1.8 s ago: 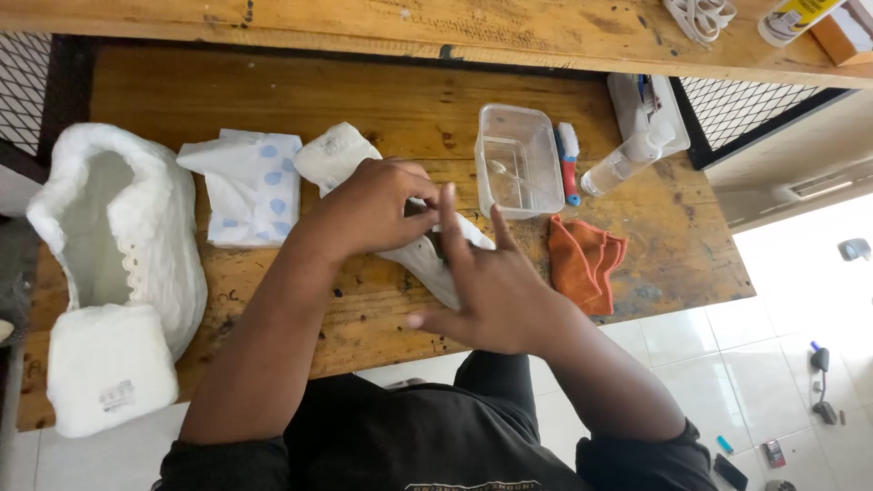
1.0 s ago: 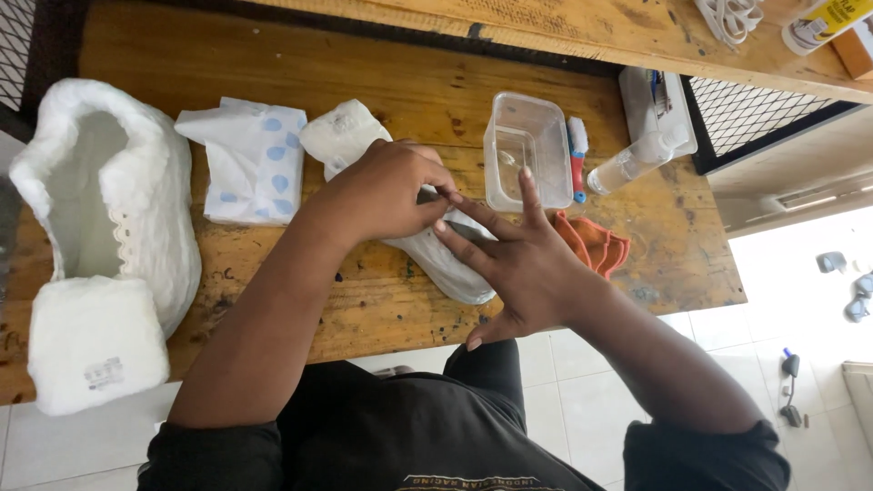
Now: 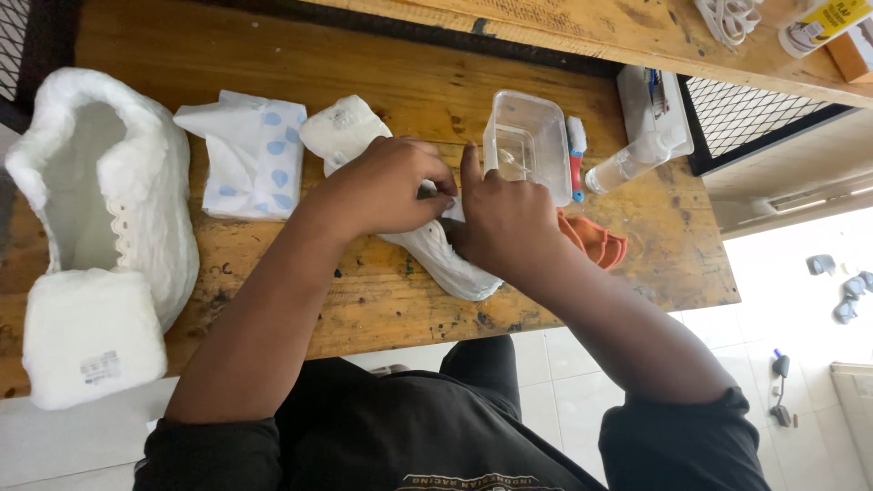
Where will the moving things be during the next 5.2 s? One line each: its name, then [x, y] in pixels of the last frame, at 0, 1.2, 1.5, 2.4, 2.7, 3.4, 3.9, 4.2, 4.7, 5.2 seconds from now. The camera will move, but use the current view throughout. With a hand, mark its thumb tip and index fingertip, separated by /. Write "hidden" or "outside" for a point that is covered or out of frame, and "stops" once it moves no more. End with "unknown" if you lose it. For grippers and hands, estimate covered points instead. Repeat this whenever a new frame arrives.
left hand: [447, 201]/[451, 200] [443, 201]/[448, 202] [444, 202]/[446, 202] [445, 202]/[449, 205] [444, 200]/[446, 202] [446, 194]/[447, 200] [435, 187]/[444, 189] [433, 189]/[444, 175] [430, 179]/[438, 179] [427, 179]/[434, 175]
right hand: [452, 234]/[473, 152] [475, 230]/[511, 158] [468, 242]/[496, 186] [493, 232]/[493, 220] [492, 230]/[497, 214] [452, 218]/[474, 194] [447, 221]/[458, 188] [447, 225]/[456, 215] [555, 161]/[553, 147] [554, 192]/[555, 186]

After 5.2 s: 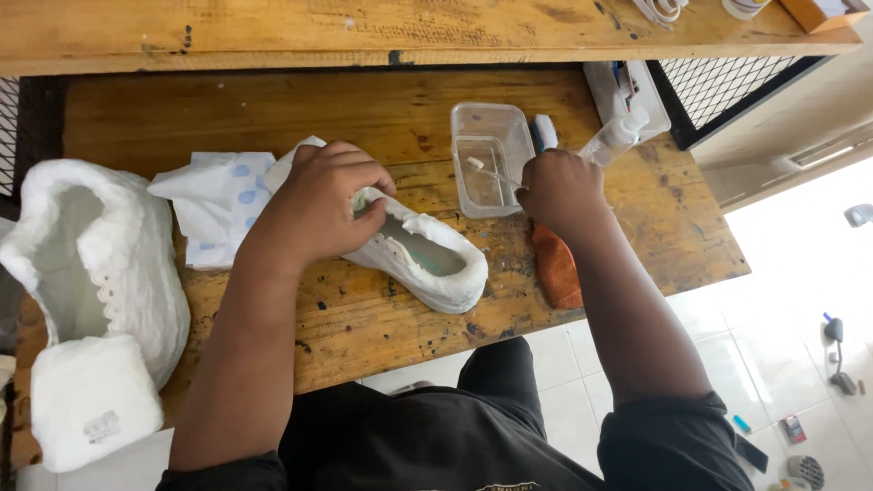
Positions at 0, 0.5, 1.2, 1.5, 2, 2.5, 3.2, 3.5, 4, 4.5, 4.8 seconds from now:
white tissue-wrapped sneaker: [382, 241] [388, 237] [391, 232] [395, 230] [396, 231] [398, 225] [399, 223] [395, 225] [393, 224] [387, 228] [383, 233]
clear toothbrush: [505, 179] [511, 184] [475, 217] [468, 223] [492, 242] [485, 261] [480, 254] [469, 234] [464, 223] [477, 238] [478, 243]
left hand: [380, 206]/[386, 201] [388, 203]/[391, 203] [392, 208]/[393, 210] [394, 213]/[395, 215] [391, 214]/[392, 216] [395, 210]/[395, 216] [401, 212]/[401, 213] [400, 213]/[398, 217] [399, 214]/[400, 214] [394, 201]/[394, 207] [391, 203]/[391, 209]
right hand: [525, 194]/[526, 188] [537, 199]/[530, 192] [519, 226]/[505, 230] [515, 227]/[499, 227] [535, 260]/[518, 261] [528, 277]/[510, 276] [513, 271]/[499, 284] [506, 248]/[491, 238] [511, 236]/[496, 220] [523, 243]/[512, 236] [518, 247]/[519, 249]

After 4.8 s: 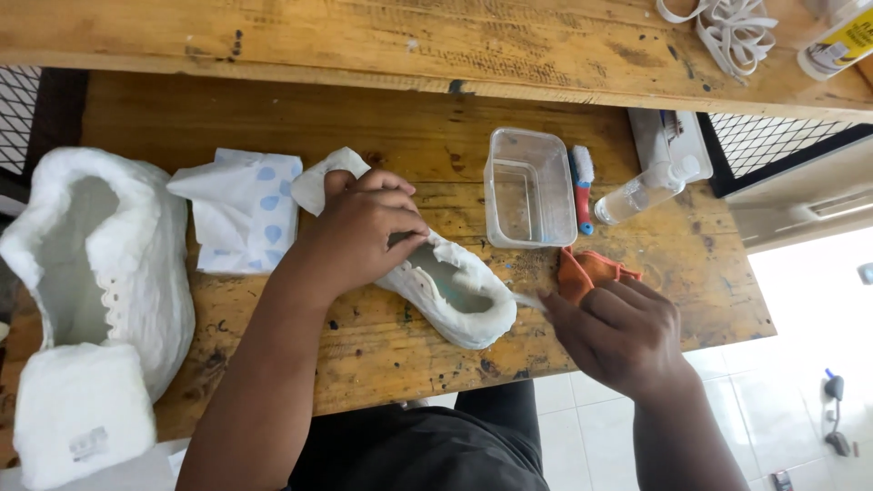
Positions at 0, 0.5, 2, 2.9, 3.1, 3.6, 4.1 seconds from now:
clear toothbrush: [510, 293] [514, 297] [555, 227] [472, 290] [468, 286] [474, 290] [472, 294]
right hand: [555, 307]/[555, 307] [555, 309]/[548, 304] [583, 247]/[583, 233] [520, 311]/[499, 301] [506, 316]/[496, 305] [503, 316]/[503, 319] [505, 322]/[495, 317]

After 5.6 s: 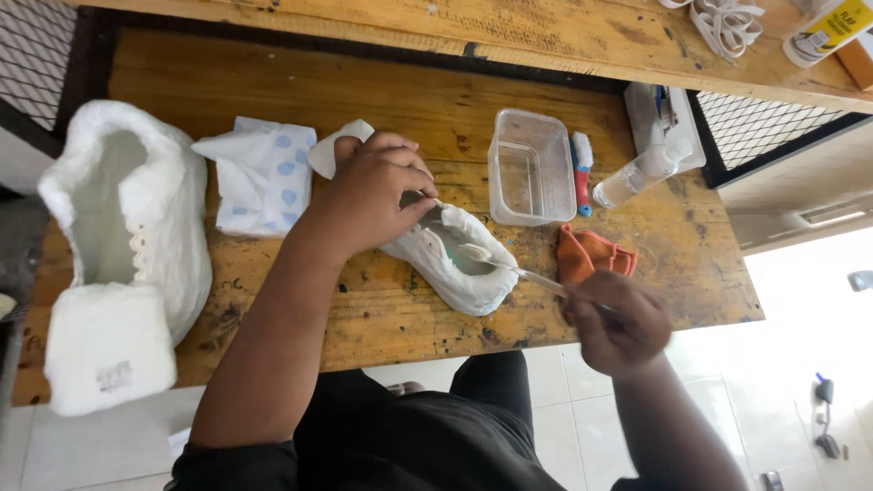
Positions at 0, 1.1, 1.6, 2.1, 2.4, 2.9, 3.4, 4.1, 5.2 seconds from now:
white tissue-wrapped sneaker: [413, 232] [413, 227] [420, 225] [424, 215] [431, 222] [430, 225] [436, 223] stops
clear toothbrush: [522, 274] [581, 282] [612, 247] [574, 191] [576, 191] [572, 192] [578, 196] [550, 254] [534, 270]
left hand: [427, 202]/[428, 200] [330, 200]/[345, 208] [343, 186]/[338, 195] [352, 171]/[369, 155] [338, 190]/[375, 143] [320, 176]/[358, 141] [343, 171]/[364, 136] [353, 168]/[366, 129] [350, 177]/[363, 135]
right hand: [570, 303]/[563, 298] [617, 325]/[612, 317] [657, 290]/[647, 278] [595, 195]/[587, 197] [597, 196]/[589, 194] [591, 196]/[583, 194] [611, 201]/[600, 201] [598, 289]/[582, 281] [565, 304]/[546, 300]

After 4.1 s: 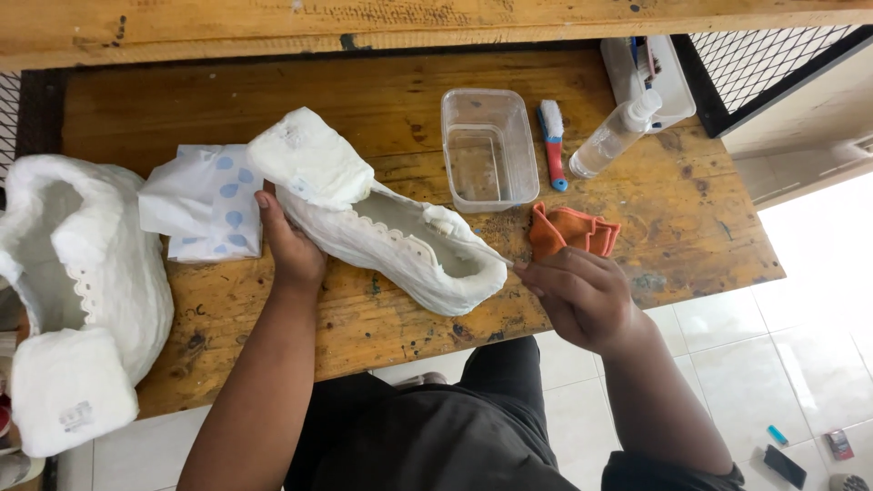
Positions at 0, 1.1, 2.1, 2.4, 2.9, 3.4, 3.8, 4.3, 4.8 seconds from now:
white tissue-wrapped sneaker: [377, 224] [374, 225] [375, 224] [373, 222] [375, 225] [355, 243] [363, 241] stops
clear toothbrush: [483, 250] [455, 271] [470, 235] [466, 238] [488, 252] [552, 182] [524, 183] [493, 261] [430, 292]
left hand: [265, 187]/[283, 142] [268, 195]/[283, 148] [270, 183]/[281, 147] [276, 187]/[283, 153] [279, 183]/[293, 153] [271, 163]/[293, 161] [282, 146]/[307, 150] [268, 141]/[270, 142] [267, 140]/[279, 136]
right hand: [537, 281]/[519, 274] [490, 306]/[473, 303] [493, 259]/[490, 255] [492, 264]/[485, 258] [532, 273]/[521, 268] [577, 193]/[574, 185] [540, 182]/[534, 182] [575, 292]/[562, 297] [451, 316]/[452, 314]

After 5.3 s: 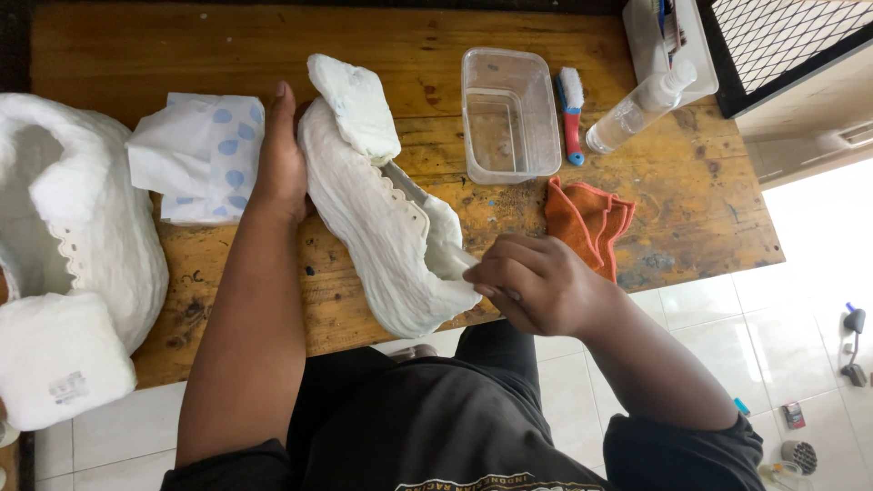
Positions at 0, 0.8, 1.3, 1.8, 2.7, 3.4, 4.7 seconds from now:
clear toothbrush: [458, 259] [458, 268] [470, 256] [461, 260] [475, 278] [537, 243] [523, 277]
left hand: [280, 87]/[287, 85] [286, 81]/[301, 82] [282, 83]/[279, 87] [283, 87]/[283, 84] [274, 85]/[307, 81] [274, 88]/[305, 77] [275, 83]/[324, 69]
right hand: [478, 284]/[475, 274] [461, 285]/[455, 282] [483, 286]/[472, 282] [462, 285]/[460, 281] [506, 306]/[505, 304] [657, 262]/[642, 276] [612, 304]/[600, 312]

